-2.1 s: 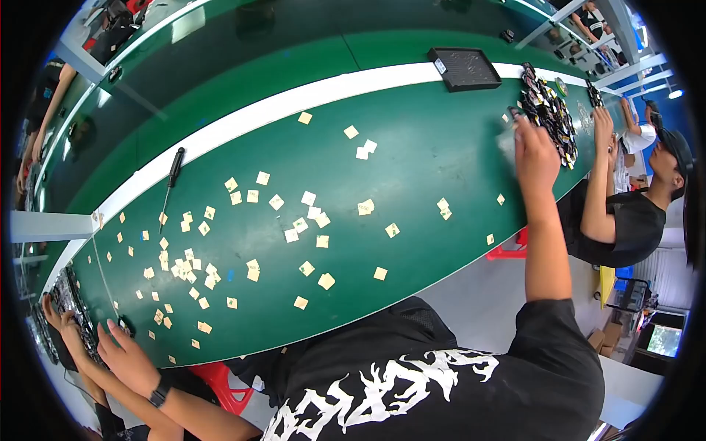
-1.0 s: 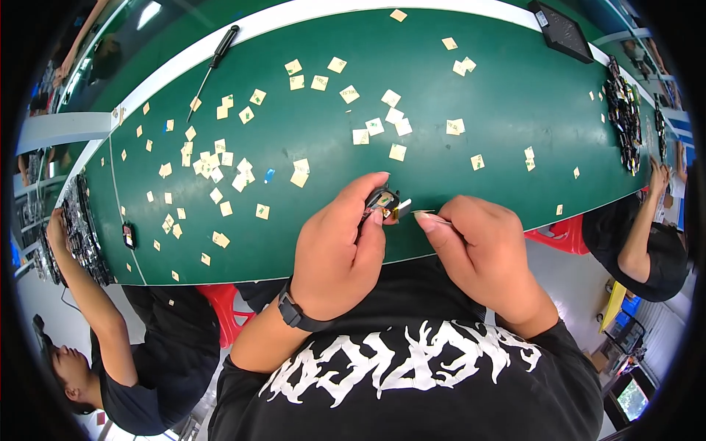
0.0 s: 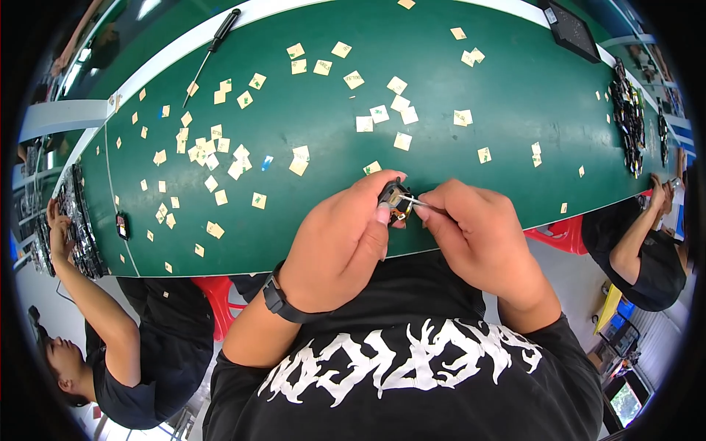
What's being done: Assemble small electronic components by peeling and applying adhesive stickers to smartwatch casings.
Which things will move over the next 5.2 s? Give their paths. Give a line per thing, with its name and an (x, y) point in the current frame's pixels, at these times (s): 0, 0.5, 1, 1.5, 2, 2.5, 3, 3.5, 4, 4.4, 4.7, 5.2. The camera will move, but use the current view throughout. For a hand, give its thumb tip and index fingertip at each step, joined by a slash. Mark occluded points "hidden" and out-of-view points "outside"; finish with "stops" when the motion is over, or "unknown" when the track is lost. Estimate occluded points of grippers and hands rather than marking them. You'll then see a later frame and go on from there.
black smartwatch casing with battery: (396, 202) (382, 198) (394, 197) (397, 197) (401, 201) (360, 191) (338, 195) (154, 245) (180, 289) (151, 252) (114, 253) hidden
metal tweezers: (428, 206) (421, 201) (461, 191) (451, 208) (455, 168) (458, 187) hidden hidden hidden hidden hidden hidden
left hand: (378, 207)/(395, 173) (376, 207)/(393, 170) (381, 208)/(393, 183) (384, 215)/(397, 186) (377, 225)/(398, 191) (353, 206)/(378, 175) (345, 200)/(358, 177) (171, 239)/(170, 211) (193, 309)/(174, 251) (165, 247)/(168, 221) (124, 251)/(122, 244) (113, 252)/(105, 250)
right hand: (428, 213)/(435, 206) (407, 238)/(408, 202) (421, 216)/(430, 207) (410, 212)/(410, 200) (401, 203)/(431, 198) (423, 207)/(425, 183) (616, 166)/(624, 162) (627, 165)/(634, 162) (628, 157)/(637, 155) (632, 162)/(637, 153) (633, 168)/(637, 159) (641, 182)/(646, 175)

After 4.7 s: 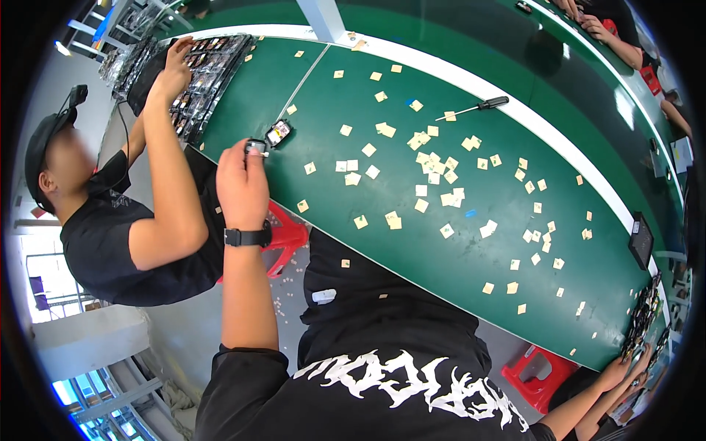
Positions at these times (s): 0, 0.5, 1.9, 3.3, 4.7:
black smartwatch casing with battery: hidden hidden (485, 254) (472, 260) (477, 235)
metal tweezers: hidden hidden (497, 273) (501, 296) hidden
left hand: (252, 152)/(250, 144) (240, 142)/(228, 132) (468, 255)/(494, 235) (465, 263)/(478, 255) (464, 246)/(483, 225)
right hand: (624, 358)/(631, 352) (625, 365)/(632, 361) (491, 279)/(498, 281) (477, 281)/(486, 277) (488, 274)/(496, 259)

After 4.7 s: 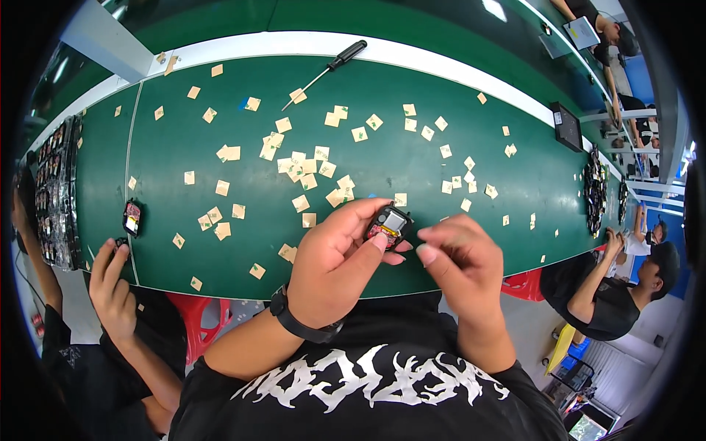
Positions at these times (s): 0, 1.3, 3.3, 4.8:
black smartwatch casing with battery: (389, 226) (389, 217) (105, 224) (105, 224)
metal tweezers: hidden hidden (437, 275) (423, 261)
left hand: (380, 239)/(391, 202) (382, 230)/(386, 187) (375, 271)/(380, 220) (371, 271)/(390, 229)
right hand: (422, 253)/(423, 235) (585, 220)/(596, 216) (431, 283)/(435, 275) (405, 267)/(400, 253)

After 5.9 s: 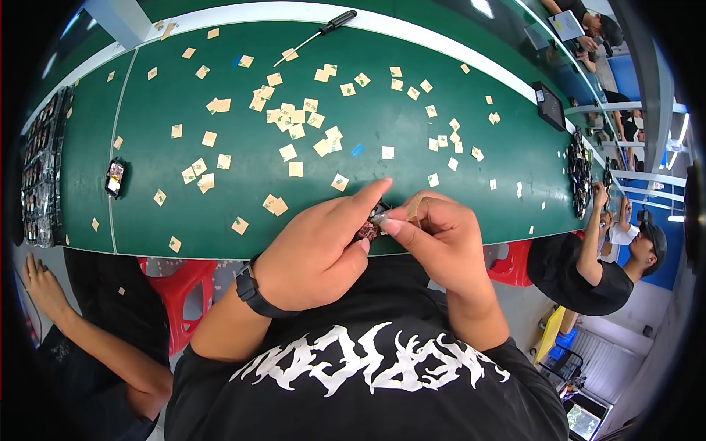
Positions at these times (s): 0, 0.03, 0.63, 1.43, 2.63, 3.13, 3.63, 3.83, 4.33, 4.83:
black smartwatch casing with battery: (373, 220) (372, 221) (370, 229) (346, 213) (91, 205) (80, 209) stops
black smartwatch casing with battery: hidden hidden hidden hidden hidden (556, 187) (370, 210) (359, 202) (362, 202) (356, 209)
metal tweezers: (419, 218) (418, 219) (404, 206) (407, 268) hidden hidden hidden (433, 223) (392, 215) (387, 223)
left hand: (358, 241)/(389, 182) (357, 242)/(389, 182) (346, 248)/(386, 195) (348, 225)/(362, 173) (92, 206)/(87, 201) (173, 175)/(175, 147) (374, 224)/(382, 181) (357, 213)/(368, 176) (347, 208)/(359, 168) (343, 207)/(358, 180)
right hand: (390, 225)/(388, 220) (389, 225)/(388, 221) (374, 230)/(387, 218) (400, 216)/(397, 201) (575, 192)/(576, 190) (564, 209)/(569, 203) (430, 237)/(443, 207) (422, 233)/(424, 212) (386, 223)/(387, 212) (378, 225)/(381, 218)

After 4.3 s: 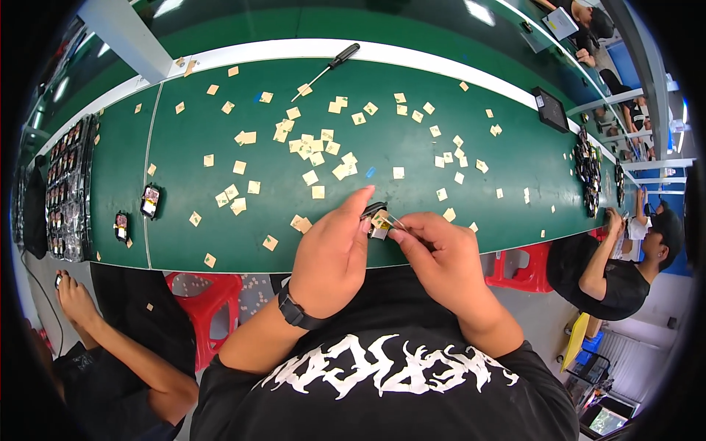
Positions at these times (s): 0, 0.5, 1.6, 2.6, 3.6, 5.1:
black smartwatch casing with battery: (376, 218) (370, 225) (364, 215) (365, 215) (353, 205) (341, 194)
metal tweezers: (404, 228) (400, 236) (418, 233) (418, 216) (393, 221) (387, 225)
left hand: (363, 224)/(371, 189) (359, 223)/(371, 199) (362, 221)/(368, 202) (363, 228)/(372, 203) (355, 218)/(350, 186) (342, 212)/(332, 184)
right hand: (399, 236)/(400, 227) (392, 238)/(394, 231) (390, 237)/(392, 228) (382, 219)/(379, 213) (375, 216)/(374, 198) (372, 230)/(367, 200)

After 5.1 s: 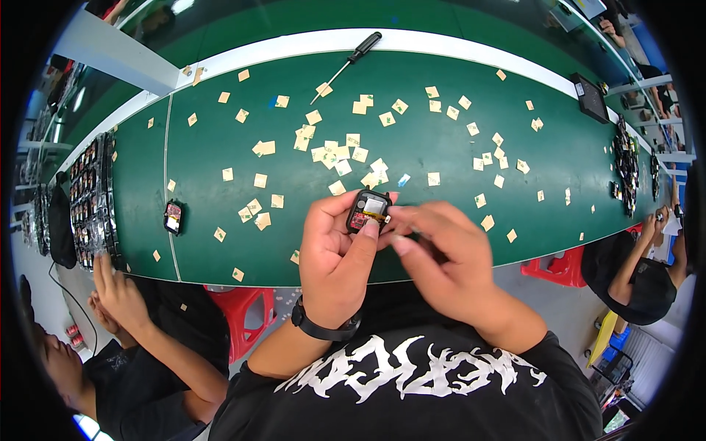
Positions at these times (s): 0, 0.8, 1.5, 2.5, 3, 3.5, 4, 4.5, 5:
black smartwatch casing with battery: (370, 212) (386, 219) (392, 230) (143, 237) stops
black smartwatch casing with battery: hidden hidden hidden hidden (520, 225) (367, 223) (373, 231) (392, 234) (381, 234)
metal tweezers: (421, 240) hidden hidden hidden hidden (450, 247) hidden hidden hidden
left hand: (373, 225)/(361, 194) (384, 227)/(384, 196) (388, 241)/(396, 204) (127, 229)/(117, 227) (422, 259)/(425, 208) (364, 238)/(355, 206) (370, 241)/(369, 212) (375, 245)/(376, 221) (373, 243)/(383, 209)
right hand: (405, 245)/(400, 214) (621, 205)/(629, 200) (624, 195)/(626, 184) (615, 203)/(619, 195) (529, 239)/(527, 239) (436, 253)/(427, 236) (409, 263)/(405, 248) (399, 254)/(389, 262) (416, 263)/(412, 260)

